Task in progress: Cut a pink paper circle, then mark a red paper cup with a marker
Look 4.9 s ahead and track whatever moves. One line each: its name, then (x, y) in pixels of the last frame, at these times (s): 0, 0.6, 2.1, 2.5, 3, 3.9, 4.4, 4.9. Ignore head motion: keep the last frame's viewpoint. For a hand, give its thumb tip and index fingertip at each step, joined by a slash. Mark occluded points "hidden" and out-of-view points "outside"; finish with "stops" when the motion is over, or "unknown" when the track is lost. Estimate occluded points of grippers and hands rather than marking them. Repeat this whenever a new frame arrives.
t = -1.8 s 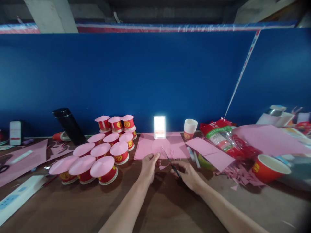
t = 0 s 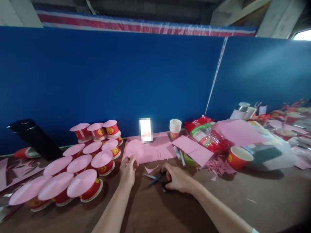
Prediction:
pink paper circle: (135, 150) (138, 151) (157, 182) (170, 203) (176, 163) (140, 155) stops
black-handled scissors: (158, 179) (157, 178) (170, 193) (163, 189) stops
left hand: (136, 155)/(134, 158) (139, 157)/(137, 157) (150, 189)/(145, 175) (161, 213)/(161, 202) (144, 207)/(147, 194) (139, 205)/(142, 197) stops
right hand: (167, 189)/(162, 174) (165, 189)/(166, 182) (173, 196)/(169, 191) (183, 201)/(180, 184) (185, 162)/(182, 152) (166, 156)/(164, 156) (162, 158)/(164, 156) (161, 157)/(159, 155)

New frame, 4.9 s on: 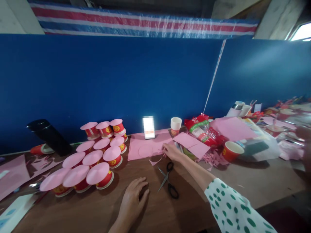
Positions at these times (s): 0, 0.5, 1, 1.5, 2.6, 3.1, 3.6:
pink paper scraps: (154, 162) (155, 161) (173, 145) hidden hidden hidden hidden
left hand: (146, 191)/(148, 184) (146, 191)/(148, 184) (147, 191)/(148, 183) (147, 191)/(147, 183) (147, 190)/(147, 183) (161, 166)/(161, 157) (156, 164)/(157, 157)
right hand: (164, 151)/(162, 150) (160, 163)/(160, 166) (177, 150)/(178, 153) (214, 154)/(213, 156) (211, 152)/(210, 150) (191, 140)/(189, 131) unknown

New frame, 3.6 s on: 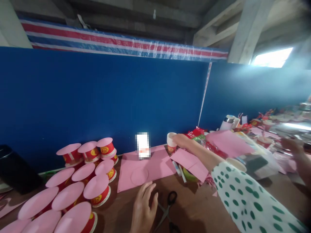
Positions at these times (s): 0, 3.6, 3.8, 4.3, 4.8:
black-handled scissors: (167, 212) (167, 212) (167, 212) (180, 205) (179, 202)
red paper cup: hidden (148, 191) (146, 189) (131, 187) (134, 185)
left hand: (154, 195)/(155, 185) (152, 194)/(142, 178) (152, 192)/(140, 177) (139, 188)/(121, 181) (138, 187)/(126, 180)

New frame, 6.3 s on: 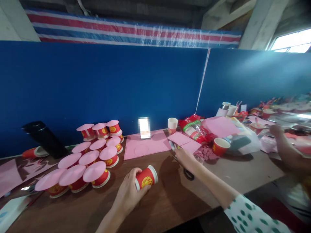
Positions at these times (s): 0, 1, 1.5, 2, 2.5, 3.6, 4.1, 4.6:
white marker: (174, 149) (170, 148) (169, 163) (165, 181) (179, 204) (176, 165) (168, 151) (171, 152)
white glue stick: (172, 145) (148, 142) stops
left hand: (146, 185)/(143, 171) (149, 177)/(150, 159) (152, 174)/(153, 160) (159, 176)/(157, 178) (135, 196)/(138, 200) unknown
right hand: (177, 155)/(174, 152) (175, 152)/(172, 148) (172, 167)/(171, 168) (173, 185)/(171, 188) (191, 210)/(186, 214) (174, 167)/(172, 163) (171, 152)/(171, 151) (171, 154)/(171, 153)

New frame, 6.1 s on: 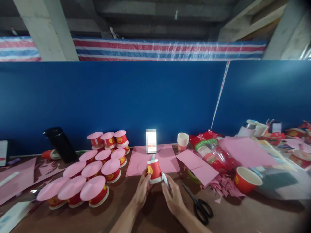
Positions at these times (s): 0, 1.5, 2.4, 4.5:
white marker: (165, 180) (169, 176) (168, 184) (171, 189)
right hand: (164, 182)/(161, 175) (168, 177)/(165, 178) (168, 187)/(166, 178) (166, 189)/(165, 185)

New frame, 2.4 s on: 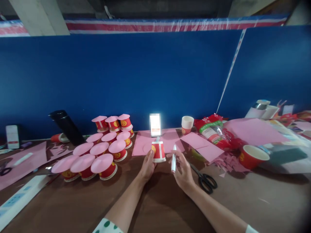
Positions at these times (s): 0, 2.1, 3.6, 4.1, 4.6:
white marker: (174, 159) (177, 163) (177, 163) (177, 164) (176, 167)
right hand: (173, 162)/(171, 154) (172, 163)/(170, 160) (173, 162)/(171, 161) (173, 163)/(171, 160) (171, 166)/(169, 164)

